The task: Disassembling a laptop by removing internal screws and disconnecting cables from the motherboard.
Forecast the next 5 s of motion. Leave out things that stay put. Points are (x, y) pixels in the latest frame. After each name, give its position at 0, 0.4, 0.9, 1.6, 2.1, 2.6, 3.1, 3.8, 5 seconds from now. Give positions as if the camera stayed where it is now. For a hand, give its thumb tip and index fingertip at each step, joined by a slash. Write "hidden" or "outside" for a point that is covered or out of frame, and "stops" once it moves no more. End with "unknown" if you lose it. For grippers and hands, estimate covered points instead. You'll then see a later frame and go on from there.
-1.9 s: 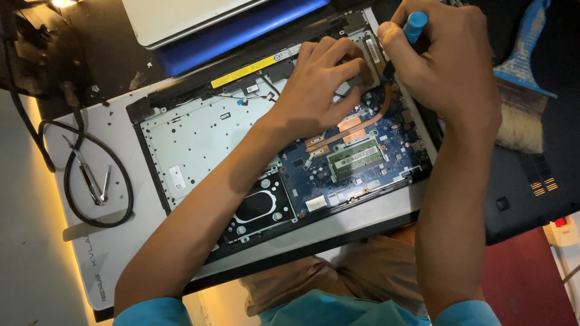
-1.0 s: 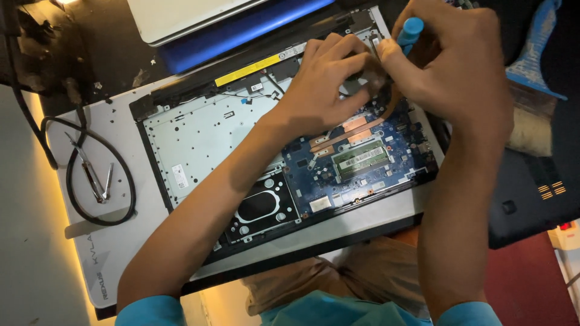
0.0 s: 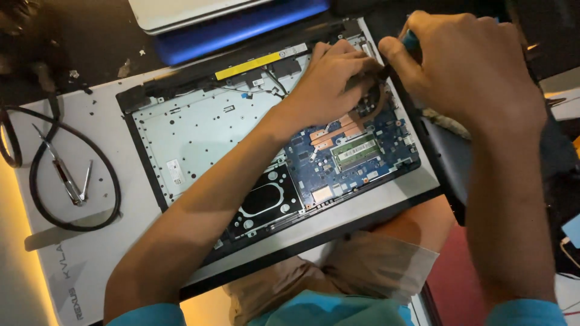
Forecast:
blue-handled screwdriver: (405, 47) (421, 57) (416, 56) (410, 64) (411, 59) (400, 66) (407, 74) (403, 73) (402, 69)
left hand: (369, 84)/(382, 73) (358, 76)/(375, 74) (361, 79)/(377, 77) stops
right hand: (396, 38)/(431, 48) (414, 51)/(445, 47) (413, 51)/(446, 55) (407, 60)/(434, 60) (411, 49)/(448, 56) (398, 70)/(416, 61) (405, 73)/(422, 66) (403, 74)/(418, 68) (402, 73)/(416, 72)

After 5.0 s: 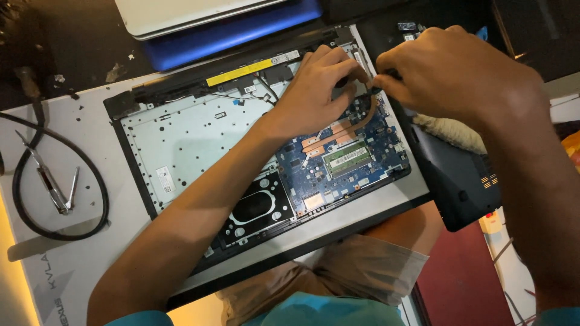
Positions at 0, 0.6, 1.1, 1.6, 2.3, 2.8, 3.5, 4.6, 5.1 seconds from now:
blue-handled screwdriver: (388, 76) (385, 74) (389, 72) (395, 53) (393, 56) (400, 52) (392, 56) (399, 53) (401, 52)
left hand: (350, 89)/(363, 83) (352, 89)/(365, 85) (357, 93)/(371, 85) (367, 88)/(377, 83) (386, 91)/(372, 81) (381, 86)/(392, 76) (391, 89)/(386, 78) (398, 98)/(381, 72) (380, 90)/(387, 74)
right hand: (389, 79)/(401, 79) (387, 77)/(396, 71) (398, 76)/(395, 72) (413, 67)/(401, 44) (400, 65)/(413, 67) (408, 60)/(413, 52) (421, 63)/(396, 44) (396, 59)/(420, 46) (398, 60)/(420, 43)

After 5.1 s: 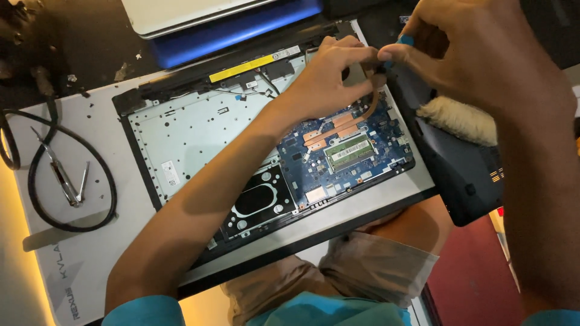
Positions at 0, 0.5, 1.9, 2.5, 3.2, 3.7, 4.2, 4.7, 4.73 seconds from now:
blue-handled screwdriver: (400, 47) (393, 59) (396, 57) (402, 64) (427, 79) (424, 83) (428, 81) (420, 56) (417, 52)
left hand: (380, 86)/(387, 70) (389, 88)/(364, 76) (341, 69)/(357, 63) (344, 70)/(356, 66) (337, 67)/(356, 65) (332, 65)/(352, 63) (339, 72)/(354, 70) (303, 29)/(320, 31) (303, 28)/(320, 32)
right hand: (397, 56)/(418, 37) (367, 66)/(395, 50) (383, 78)/(394, 43) (403, 83)/(396, 53) (414, 75)/(421, 66) (414, 77)/(418, 70) (420, 74)/(418, 71) (414, 48)/(411, 37) (411, 41)/(409, 30)

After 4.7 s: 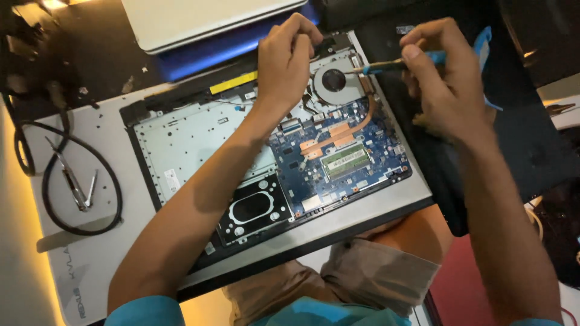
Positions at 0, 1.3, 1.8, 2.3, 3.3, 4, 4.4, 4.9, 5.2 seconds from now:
blue-handled screwdriver: (417, 61) (373, 44) (344, 40) (339, 40) (331, 33) hidden hidden hidden (321, 14)
left hand: (305, 38)/(322, 42) (319, 79)/(316, 76) (312, 80)/(315, 76) (322, 76)/(317, 72) (324, 78)/(324, 42) (322, 84)/(325, 72) (316, 77)/(326, 59) (321, 70)/(331, 48) (327, 67)/(311, 58)
right hand: (411, 50)/(409, 39) (371, 31)/(375, 35) (336, 51)/(350, 31) (329, 45)/(375, 44) (335, 44)/(328, 23) (317, 22)/(344, 34) (313, 34)/(336, 23) (319, 21)/(337, 15) (321, 19)/(322, 8)

